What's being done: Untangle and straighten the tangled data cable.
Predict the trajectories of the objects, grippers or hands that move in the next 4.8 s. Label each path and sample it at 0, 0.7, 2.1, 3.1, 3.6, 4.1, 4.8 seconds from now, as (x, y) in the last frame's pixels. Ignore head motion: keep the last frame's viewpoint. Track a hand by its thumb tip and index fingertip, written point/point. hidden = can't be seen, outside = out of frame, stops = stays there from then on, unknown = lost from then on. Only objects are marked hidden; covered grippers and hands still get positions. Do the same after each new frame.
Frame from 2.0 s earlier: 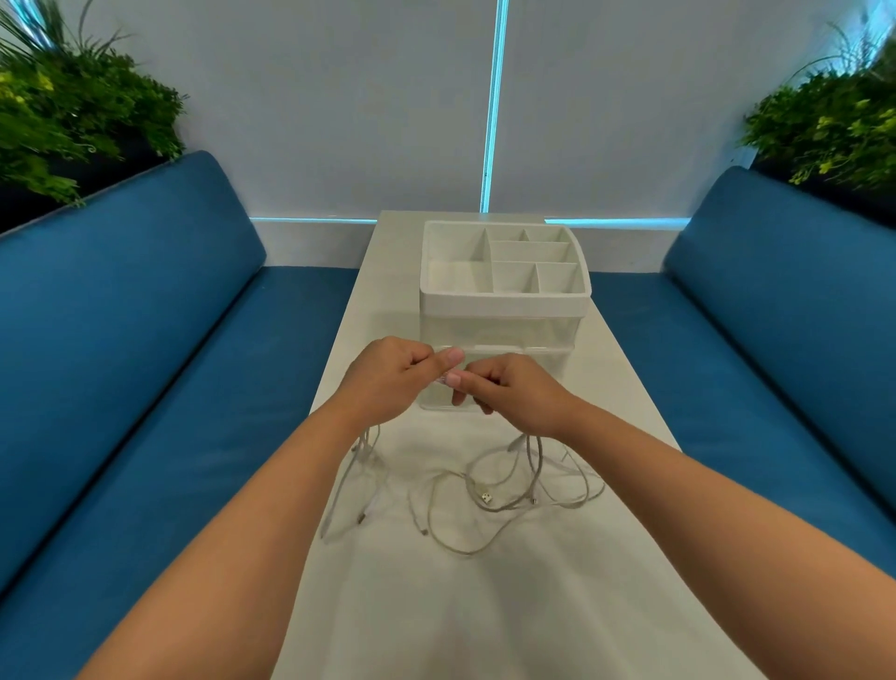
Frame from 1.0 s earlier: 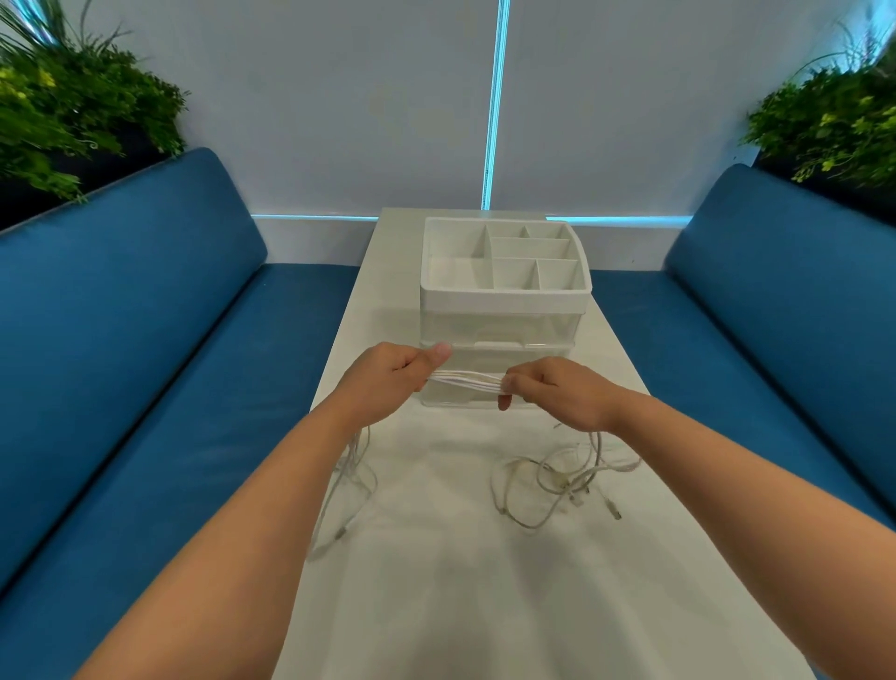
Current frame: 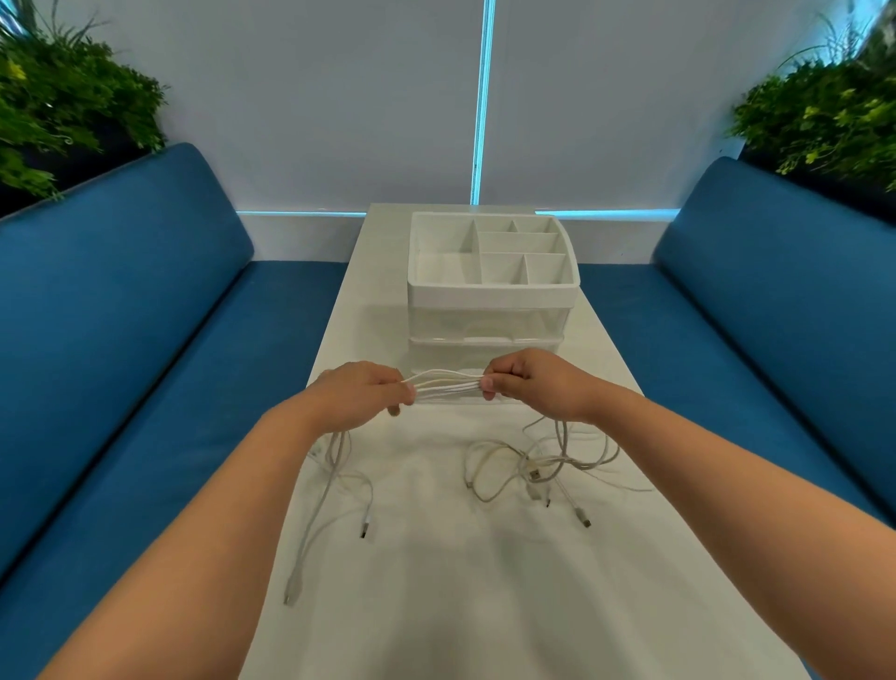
bunch of white data cables: (448, 383) (498, 449) (465, 378) (452, 389) (445, 394) (447, 401) (441, 407)
left hand: (414, 384)/(412, 404) (514, 344)/(489, 383) (422, 332)/(414, 370) (417, 362)/(400, 394) (417, 359)/(402, 393) (409, 387)/(389, 416) (419, 368)/(406, 398)
right hand: (481, 376)/(488, 399) (470, 432)/(459, 412) (504, 324)/(492, 328) (500, 341)/(489, 349) (525, 348)/(524, 334) (535, 334)/(526, 323) (482, 388)/(471, 406)

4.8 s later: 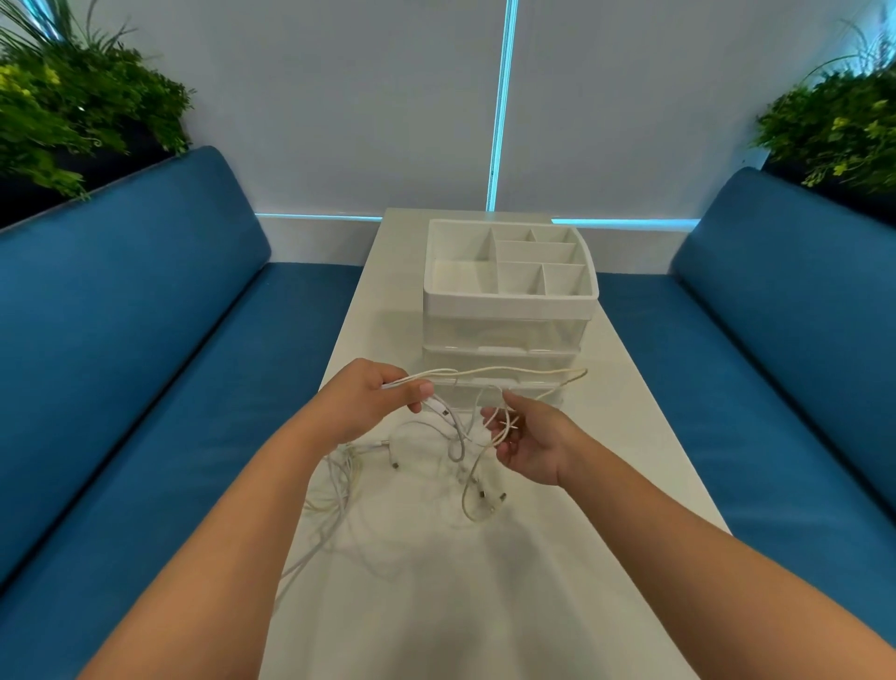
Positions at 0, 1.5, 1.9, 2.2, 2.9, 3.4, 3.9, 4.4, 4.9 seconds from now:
bunch of white data cables: (454, 418) (455, 412) (431, 424) (428, 402) (423, 376) (411, 361) (410, 361) (429, 392) (457, 405)
left hand: (434, 378)/(419, 408) (408, 381)/(389, 411) (390, 379)/(375, 408) (382, 348)/(374, 381) (390, 327)/(383, 365) (361, 304)/(358, 343) (432, 355)/(423, 385) (419, 374)/(427, 412) (450, 391)/(452, 417)
right hand: (495, 399)/(484, 417) (524, 394)/(529, 402) (602, 407)/(585, 392) (594, 439)/(572, 401) (488, 457)/(498, 422) (573, 456)/(555, 460) (411, 344)/(411, 362) (435, 392)/(445, 418) (454, 400)/(455, 419)

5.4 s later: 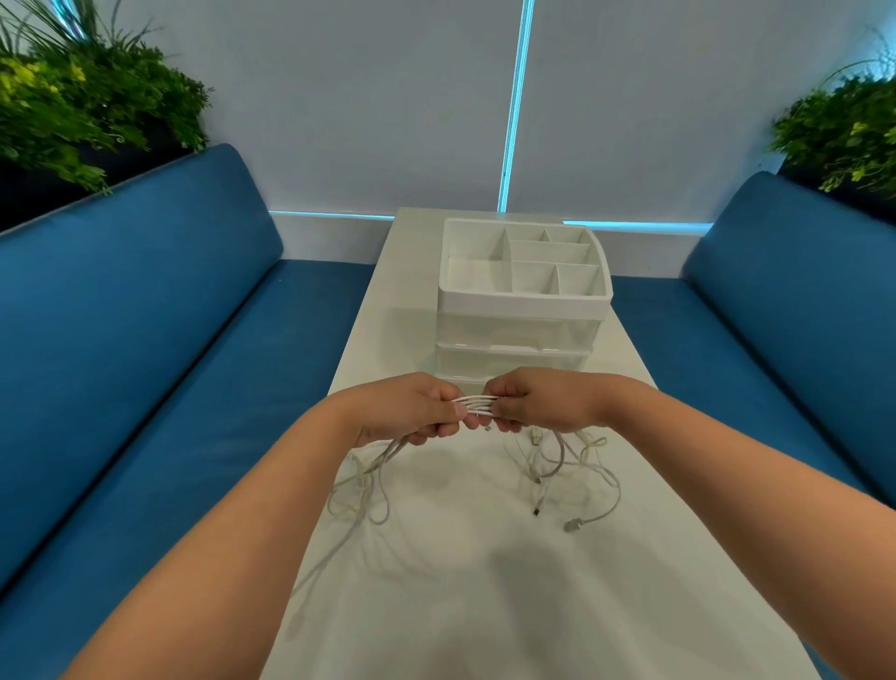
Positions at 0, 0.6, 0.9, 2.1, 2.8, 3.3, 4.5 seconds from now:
bunch of white data cables: (476, 405) (466, 374) (473, 375) (482, 395) (496, 377) (487, 374) (460, 422)
left hand: (468, 409)/(478, 429) (455, 408)/(453, 433) (448, 396)/(438, 441) (489, 447)/(487, 423) (464, 423)/(448, 459) (452, 321)/(497, 373) (458, 348)/(431, 423)
right hand: (487, 404)/(488, 424) (476, 329)/(509, 364) (496, 335)/(542, 363) (481, 351)/(523, 376) (509, 310)/(560, 335) (482, 326)/(510, 352) (455, 435)/(477, 431)

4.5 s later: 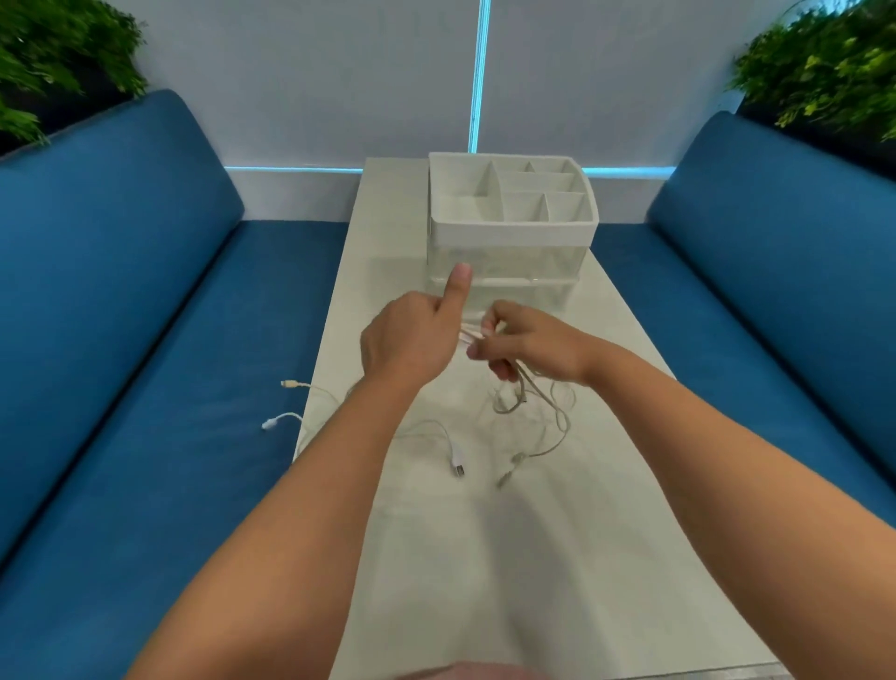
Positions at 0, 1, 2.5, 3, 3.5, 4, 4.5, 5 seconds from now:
bunch of white data cables: (472, 336) (470, 320) (471, 328) (469, 343) (469, 337) (468, 333) (454, 308) (453, 307)
left hand: (468, 263)/(445, 338) (435, 266)/(404, 323) (425, 254)/(383, 287) (424, 255)/(384, 290) (414, 250)/(375, 287) (404, 242)/(368, 282) (363, 203)/(340, 256) (378, 200)/(354, 254)
right hand: (467, 350)/(487, 345) (511, 324)/(511, 337) (517, 355)/(519, 370) (524, 405)/(512, 411) (522, 373)/(542, 417) (536, 379)/(563, 426) (551, 361)/(574, 383) (546, 366)/(550, 390)

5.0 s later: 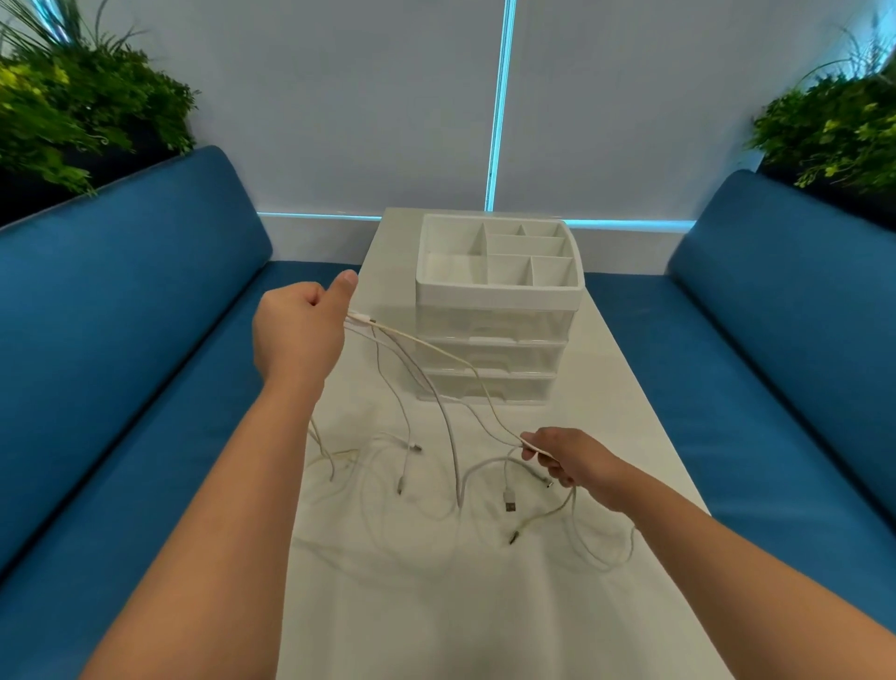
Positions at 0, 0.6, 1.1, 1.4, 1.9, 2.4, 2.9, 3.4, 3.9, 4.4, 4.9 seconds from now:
bunch of white data cables: (420, 372) (428, 367) (434, 376) (443, 398) (473, 373) (455, 334) (448, 350) (451, 353) (477, 358) (494, 371) (498, 372)
left hand: (346, 269)/(315, 321) (345, 281)/(318, 332) (342, 288)/(322, 339) (373, 293)/(339, 340) (448, 302)/(403, 353) (407, 262)/(360, 316) (361, 264)/(322, 318) (362, 277)/(326, 333) (424, 358)/(403, 357) (495, 340)/(477, 343) (459, 326)/(457, 335)
right hand: (522, 435)/(525, 460) (537, 387)/(530, 406) (575, 348)/(562, 357) (558, 324)/(546, 329) (462, 337)/(469, 360) (508, 330)/(522, 351) (541, 347)/(553, 370) (543, 347)/(549, 365) (540, 345)/(541, 367) (484, 290)/(482, 315) (460, 310)/(471, 343)

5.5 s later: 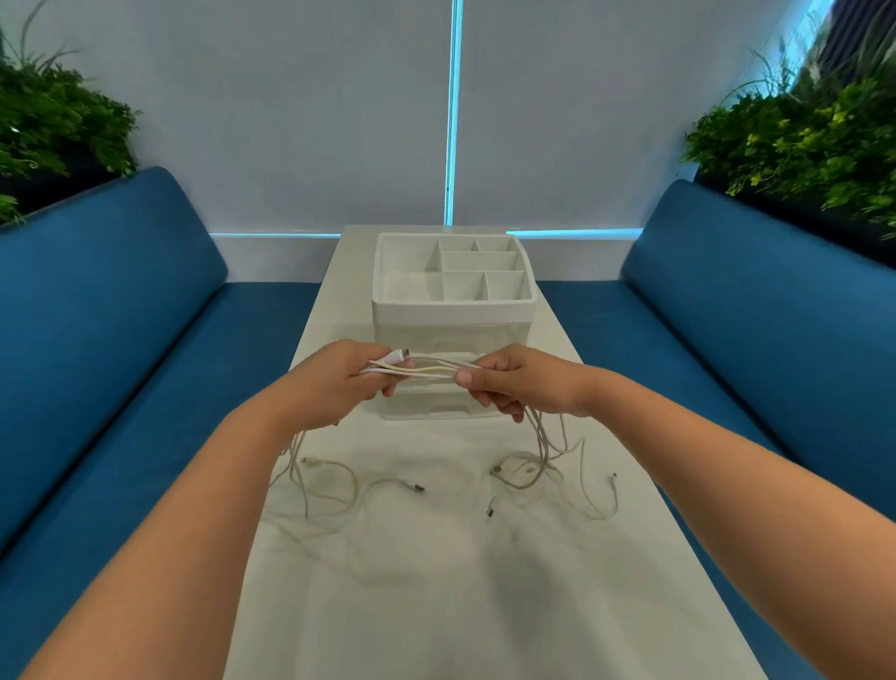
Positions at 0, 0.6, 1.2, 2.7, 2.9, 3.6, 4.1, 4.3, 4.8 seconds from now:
bunch of white data cables: (431, 367) (422, 355) (407, 346) (393, 360) (394, 349) (390, 346) (404, 373) (409, 376) (387, 347)
left hand: (400, 352)/(387, 395) (377, 353)/(358, 392) (312, 294)/(307, 342) (299, 276)/(313, 302) (271, 258)/(290, 283) (260, 257)/(281, 281) (330, 280)/(322, 327) (341, 289)/(335, 338) (253, 269)/(274, 304)
right hand: (456, 378)/(488, 403) (490, 364)/(513, 391) (501, 381)/(515, 402) (528, 456)/(536, 458) (521, 440)/(540, 460) (540, 440)/(560, 473) (554, 473)/(571, 494) (561, 474)/(570, 476) (542, 432)/(567, 460)

